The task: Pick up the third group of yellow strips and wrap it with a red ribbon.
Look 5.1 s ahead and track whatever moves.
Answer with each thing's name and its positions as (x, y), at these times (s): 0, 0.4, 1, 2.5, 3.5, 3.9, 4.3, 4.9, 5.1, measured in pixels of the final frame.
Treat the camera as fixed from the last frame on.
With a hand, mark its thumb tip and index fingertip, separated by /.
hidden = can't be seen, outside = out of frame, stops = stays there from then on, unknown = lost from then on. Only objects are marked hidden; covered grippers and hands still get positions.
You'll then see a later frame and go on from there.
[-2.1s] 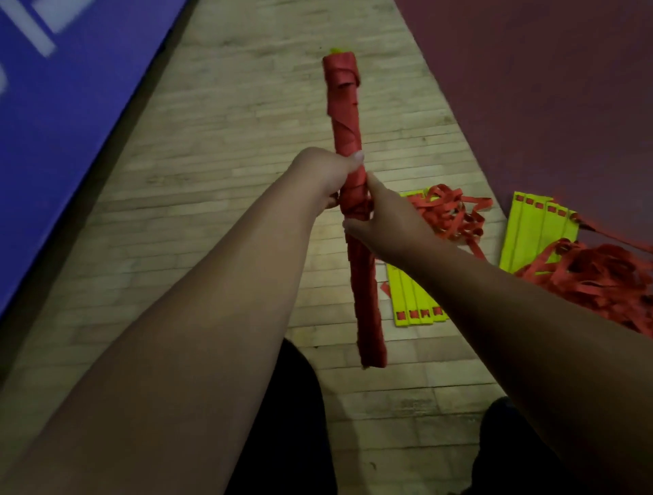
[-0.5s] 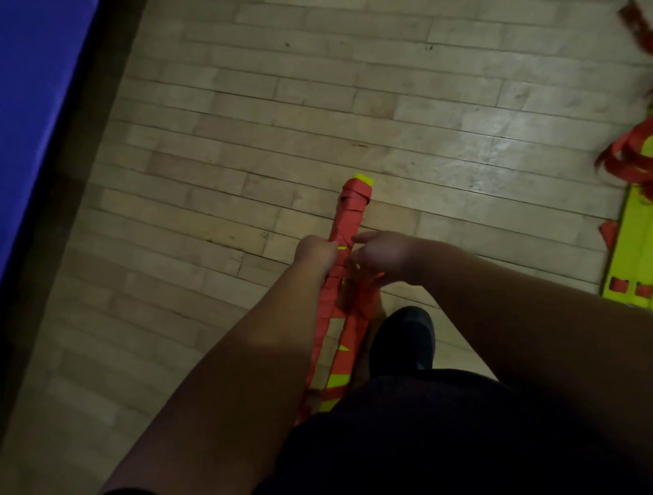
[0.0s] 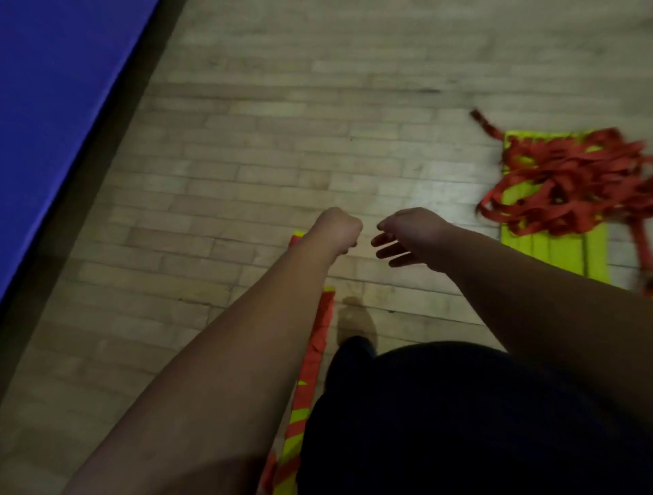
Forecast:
yellow strips with attached red ribbon: (554, 219) (554, 219) (554, 219) (536, 241) (573, 179) outside outside outside outside
left hand: (352, 231)/(353, 235) (585, 169)/(585, 183) (576, 233)/(570, 242) (545, 289)/(532, 282) (620, 266)/(610, 242) outside outside outside outside
right hand: (384, 227)/(380, 233) (607, 194)/(595, 200) (621, 273)/(618, 276) (549, 262)/(543, 298) (593, 178)/(548, 208) outside outside unknown

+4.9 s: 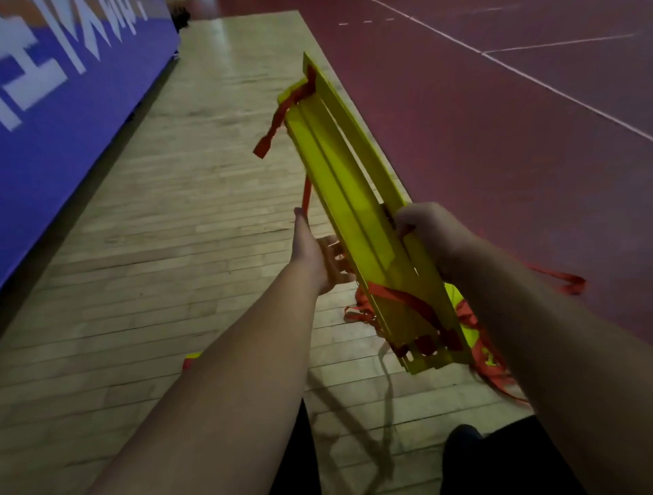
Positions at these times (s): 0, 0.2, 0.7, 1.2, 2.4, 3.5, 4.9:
yellow strips with attached red ribbon: (367, 225) (370, 233) (366, 233) (361, 240) (350, 238) (352, 237) (346, 239)
left hand: (300, 203)/(345, 237) (322, 197)/(365, 227) (334, 194)/(370, 210) (359, 202)/(352, 218) (353, 217)/(339, 205) (326, 179)/(337, 191) (335, 203)/(323, 197)
right hand: (395, 235)/(393, 233) (392, 237)/(387, 238) (380, 236)/(377, 239) (363, 227)/(365, 233) (354, 240)/(354, 246) (351, 210)/(345, 250) (339, 240)/(338, 248)

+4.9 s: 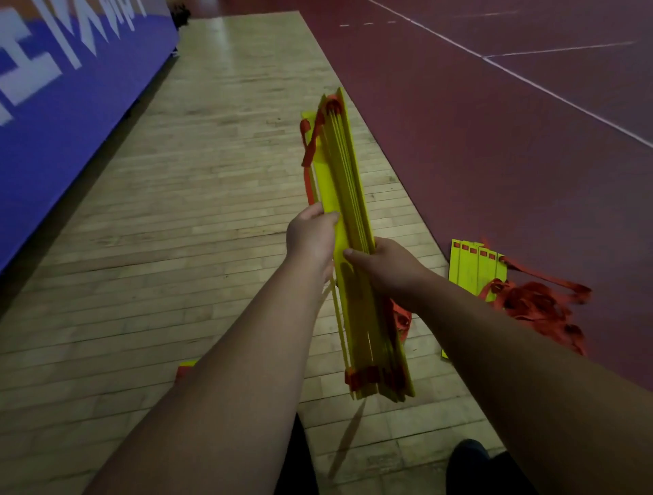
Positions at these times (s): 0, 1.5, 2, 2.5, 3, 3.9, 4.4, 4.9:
yellow strips with attached red ribbon: (352, 247) (380, 252) (390, 268) (395, 275) (383, 289) (389, 287) (385, 284) (377, 282)
left hand: (340, 208)/(327, 202) (326, 184)/(331, 204) (306, 196)/(307, 196) (294, 164)/(295, 174) (270, 180)/(262, 167) (296, 209)/(291, 218) (300, 200)/(300, 211) (292, 197)/(296, 209)
right hand: (345, 248)/(344, 256) (355, 250)/(360, 253) (378, 277)/(374, 284) (374, 269)/(381, 282) (372, 294)/(381, 303) (375, 286)/(378, 293) (349, 280)/(364, 294) (356, 286)/(367, 291)

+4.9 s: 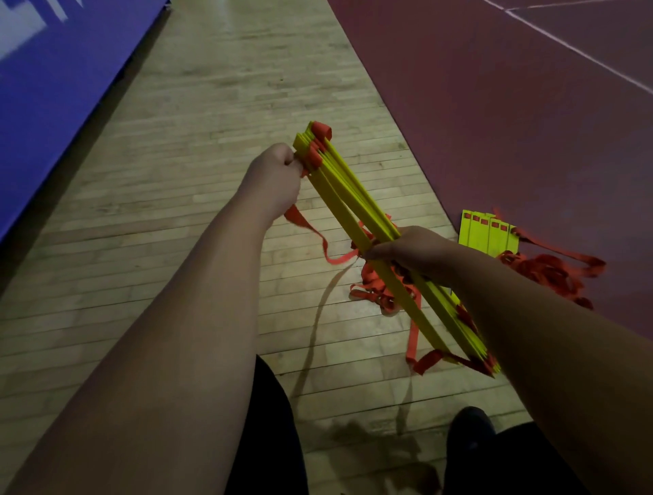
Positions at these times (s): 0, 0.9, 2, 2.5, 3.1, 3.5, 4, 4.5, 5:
yellow strips with attached red ribbon: (388, 250) (387, 253) (425, 230) (465, 232) (463, 232) (463, 233) (446, 225) (376, 216) (415, 232)
left hand: (297, 157)/(301, 170) (299, 145)/(300, 161) (432, 278)/(415, 280) (422, 255)/(398, 286) (413, 285)/(408, 297) (436, 312)/(426, 307) (406, 239)/(387, 259) (353, 140)/(357, 162) (321, 125)/(320, 132)
right hand: (365, 254)/(376, 260) (363, 257)/(368, 260) (412, 190)/(413, 202) (445, 212)/(443, 210) (444, 222)/(450, 212) (437, 218)/(440, 216) (426, 223)/(427, 218) (362, 240)/(366, 239) (410, 255)/(423, 254)

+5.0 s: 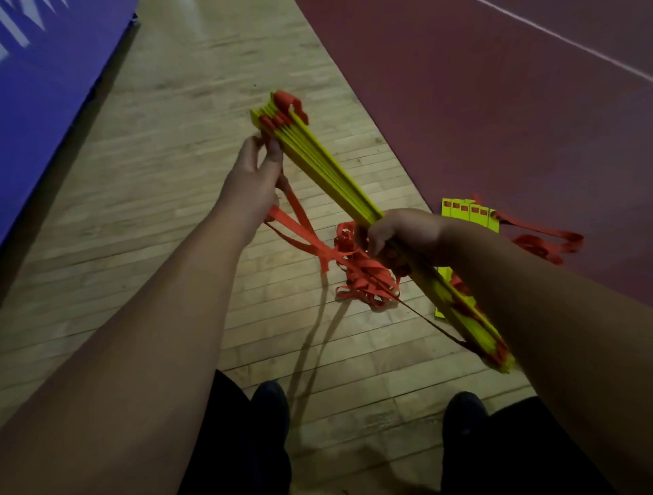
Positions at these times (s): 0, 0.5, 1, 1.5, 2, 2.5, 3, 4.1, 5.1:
yellow strips with attached red ribbon: (377, 230) (389, 237) (412, 237) (425, 240) (421, 246) (422, 251) (400, 255) (402, 251) (379, 258)
left hand: (273, 133)/(276, 140) (296, 166)/(297, 181) (323, 228)/(319, 225) (310, 228)/(304, 227) (314, 261)/(308, 249) (350, 215)/(341, 229) (349, 190)/(338, 197) (353, 221)/(343, 225) (361, 215)/(357, 228)
right hand: (375, 252)/(385, 251) (361, 240)/(371, 245) (379, 223)/(391, 216) (392, 218)/(398, 221) (396, 227)/(401, 232) (404, 224)/(411, 217) (377, 223)/(387, 237) (373, 230)/(383, 226) (359, 235)/(353, 235)

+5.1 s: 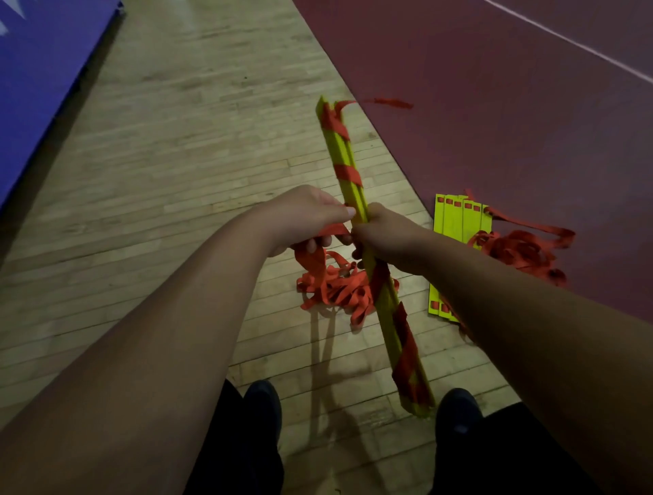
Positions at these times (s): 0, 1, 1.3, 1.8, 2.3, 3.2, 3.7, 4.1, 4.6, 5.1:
yellow strips with attached red ribbon: (371, 255) (362, 232) (369, 224) (356, 228) (366, 239) (363, 230) (367, 216) (370, 221) (365, 220) (382, 228)
left hand: (352, 211)/(349, 225) (338, 179)/(342, 226) (334, 171)/(333, 207) (334, 170)/(332, 218) (345, 169)/(337, 231) (328, 169)/(330, 206) (333, 152)/(325, 194) (342, 143)/(332, 191) (337, 165)/(336, 193) (360, 178)/(351, 198)
right hand: (350, 232)/(344, 232) (350, 241)/(363, 230) (339, 225)/(350, 229) (336, 249)/(352, 236) (337, 244)/(347, 246) (330, 226)/(339, 227) (340, 228)/(352, 217) (343, 225)/(341, 231) (335, 216)/(354, 211) (348, 237)/(362, 235)

